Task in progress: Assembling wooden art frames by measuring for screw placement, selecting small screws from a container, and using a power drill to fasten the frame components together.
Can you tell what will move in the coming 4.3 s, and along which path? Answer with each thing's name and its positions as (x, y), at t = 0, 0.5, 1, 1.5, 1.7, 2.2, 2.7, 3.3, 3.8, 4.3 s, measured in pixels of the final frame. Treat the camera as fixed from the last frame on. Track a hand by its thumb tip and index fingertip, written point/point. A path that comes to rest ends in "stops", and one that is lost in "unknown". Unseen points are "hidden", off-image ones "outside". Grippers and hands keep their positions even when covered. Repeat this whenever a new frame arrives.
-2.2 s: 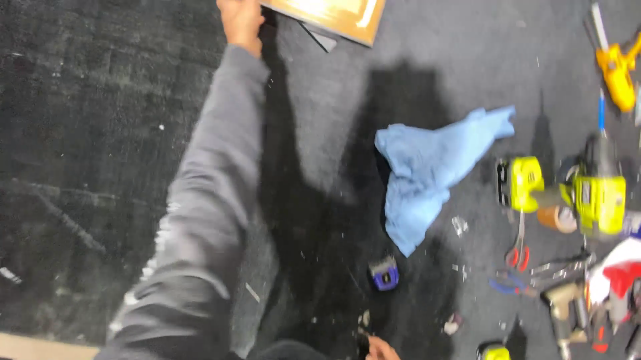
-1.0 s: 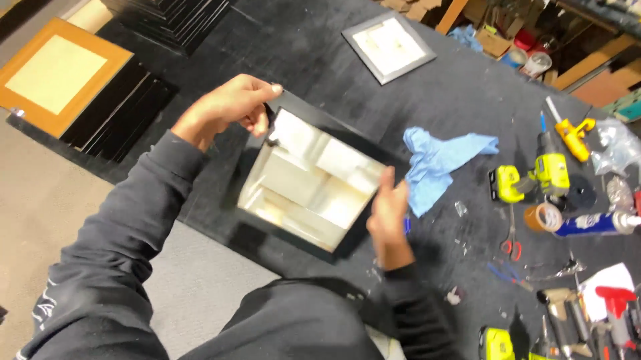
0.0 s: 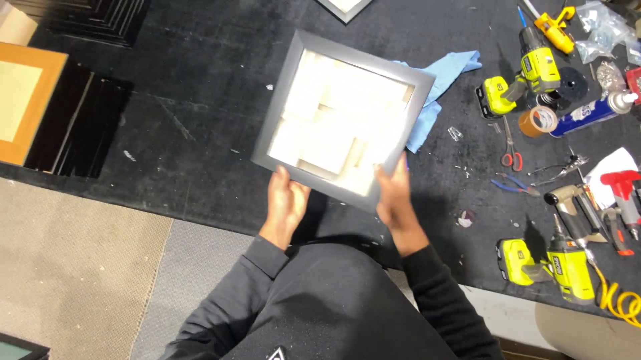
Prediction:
square black picture frame with brown-taped back: (343, 122) (350, 115) (322, 121) (311, 155) (311, 177) (349, 120) (352, 119) (368, 185) stops
blue tape measure: (397, 167) (397, 167) (397, 167) (397, 167) (396, 168) (399, 185) (413, 249) (388, 244) (346, 267) (285, 238)
left hand: (282, 164)/(288, 161) (284, 173)/(292, 176) (260, 157)/(270, 160) (225, 141)/(245, 136) (251, 189)/(251, 175) (294, 73)/(298, 77) (300, 82)/(301, 85) (333, 234)/(330, 218) (370, 253)/(363, 256) (306, 232)/(308, 239)
right hand: (374, 163)/(394, 141) (370, 104)/(364, 93) (341, 105)/(342, 100) (401, 132)/(399, 131) (389, 184)/(404, 157) (389, 196)/(406, 181) (429, 246)/(407, 239) (374, 251)/(379, 232) (339, 273)/(341, 250) (378, 230)/(384, 235)

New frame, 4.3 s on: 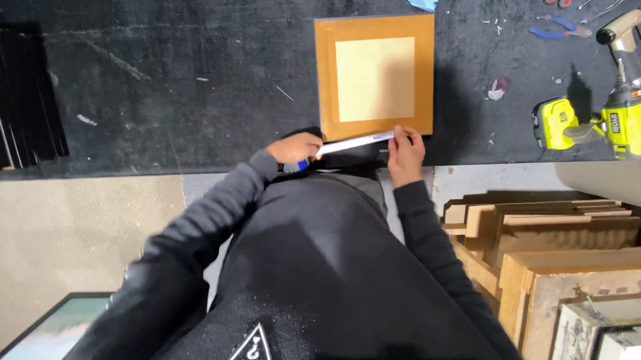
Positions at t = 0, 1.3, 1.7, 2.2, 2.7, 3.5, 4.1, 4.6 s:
blue tape measure: (296, 165) (306, 157) (346, 166) hidden hidden (467, 66) stops
small metal sawtooth hanger: hidden hidden hidden hidden outside (441, 71) (386, 148) (384, 137)
left hand: (317, 152)/(321, 158) (318, 149)/(314, 158) (359, 162)/(349, 170) (450, 151)/(434, 159) (465, 107)/(458, 110) (430, 89)/(431, 68) (382, 151)/(380, 145) (377, 139)/(373, 137)
right hand: (396, 126)/(403, 130) (377, 147)/(377, 147) (425, 157)/(416, 154) (490, 82)/(492, 77) outside (427, 88)/(430, 65) (386, 148)/(387, 143) (386, 140)/(386, 133)

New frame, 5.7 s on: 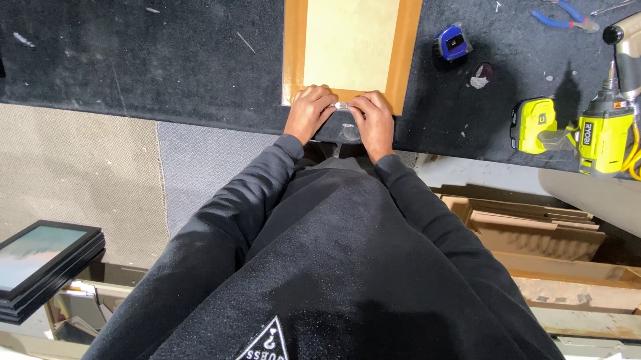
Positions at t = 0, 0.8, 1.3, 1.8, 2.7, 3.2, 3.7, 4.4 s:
compact green impact driver: (579, 135) (579, 135) (579, 135) (543, 149) (544, 115) (432, 159) (404, 173) (394, 199)
small screw: hidden hidden hidden hidden (490, 54) (372, 107) (340, 130) (339, 146)
left hand: (338, 108)/(337, 101) (335, 106)/(336, 100) (392, 64)/(401, 64) outside (482, 56)/(487, 53) (372, 114)/(375, 113) (339, 131)/(345, 130) (339, 142)/(346, 143)
right hand: (350, 106)/(352, 101) (356, 113)/(359, 102) (494, 179)/(524, 182) (510, 161)/(536, 144) (491, 85)/(512, 75) (411, 170)/(418, 153) (389, 182)/(399, 161) (391, 203)/(385, 180)

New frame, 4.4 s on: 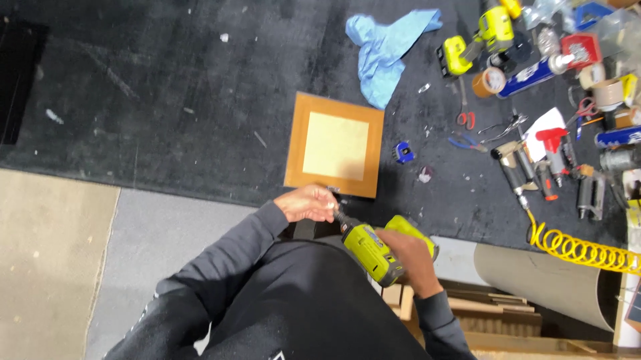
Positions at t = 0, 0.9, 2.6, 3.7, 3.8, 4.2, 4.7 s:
compact green impact driver: (381, 250) (494, 193) (571, 83) (571, 83) (571, 83) (571, 83) hidden
green power drill with blue bit: (485, 38) (485, 38) (485, 38) (434, 209) (428, 219) (418, 231) (411, 235)
small screw: (333, 208) hidden hidden (351, 128) (345, 136) (334, 148) (337, 162)
left hand: (334, 204)/(338, 206) (322, 178)/(325, 174) (382, 146)/(378, 153) (339, 123)/(343, 116) (336, 132)/(341, 126) (332, 149)/(338, 144) (335, 164)/(342, 158)
right hand: (377, 257)/(372, 234) (492, 175)/(484, 182) (476, 84)/(499, 67) (410, 209)/(410, 202) (400, 219)/(406, 210) (388, 235)/(399, 226) (385, 247)/(400, 237)

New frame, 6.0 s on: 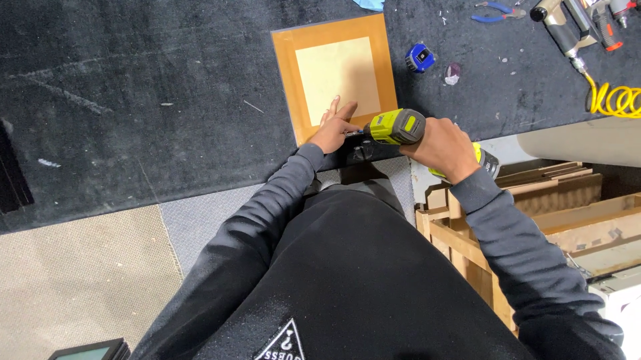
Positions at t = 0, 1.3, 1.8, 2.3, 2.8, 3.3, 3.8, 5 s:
green power drill with blue bit: (403, 129) (394, 132) (390, 132) (389, 132) (388, 139) (452, 143) (479, 169) (451, 155)
small screw: hidden hidden hidden hidden hidden hidden (433, 28) (358, 107)
left hand: (345, 132)/(363, 128) (348, 132)/(358, 128) (348, 132)/(357, 128) (348, 132)/(357, 128) (347, 132)/(357, 130) (374, 76)/(381, 77) (419, 16)/(431, 19) (359, 108)/(360, 100)
right hand: (390, 144)/(415, 137) (387, 149)/(404, 144) (387, 149)/(402, 142) (387, 151)/(402, 143) (395, 150)/(402, 146) (463, 159)/(456, 144) (466, 181)/(480, 164) (427, 170)/(436, 163)

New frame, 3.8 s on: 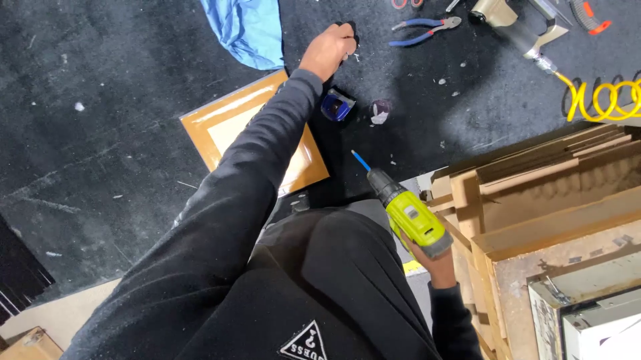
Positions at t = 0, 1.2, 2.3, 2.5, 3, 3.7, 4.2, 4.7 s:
green power drill with blue bit: (413, 220) (349, 239) (286, 219) (285, 217) (271, 226) stops
small screw: (356, 56) (256, 198) (283, 187) (284, 186) (285, 184) hidden hidden hidden
left hand: (338, 47)/(349, 48) (256, 198)/(256, 191) (273, 189)/(286, 182) stops
right hand: (400, 234)/(416, 211) (329, 255)/(341, 242) (282, 241)/(308, 221) (281, 240)/(308, 218) (264, 249)/(290, 225) (264, 245)/(291, 225) stops

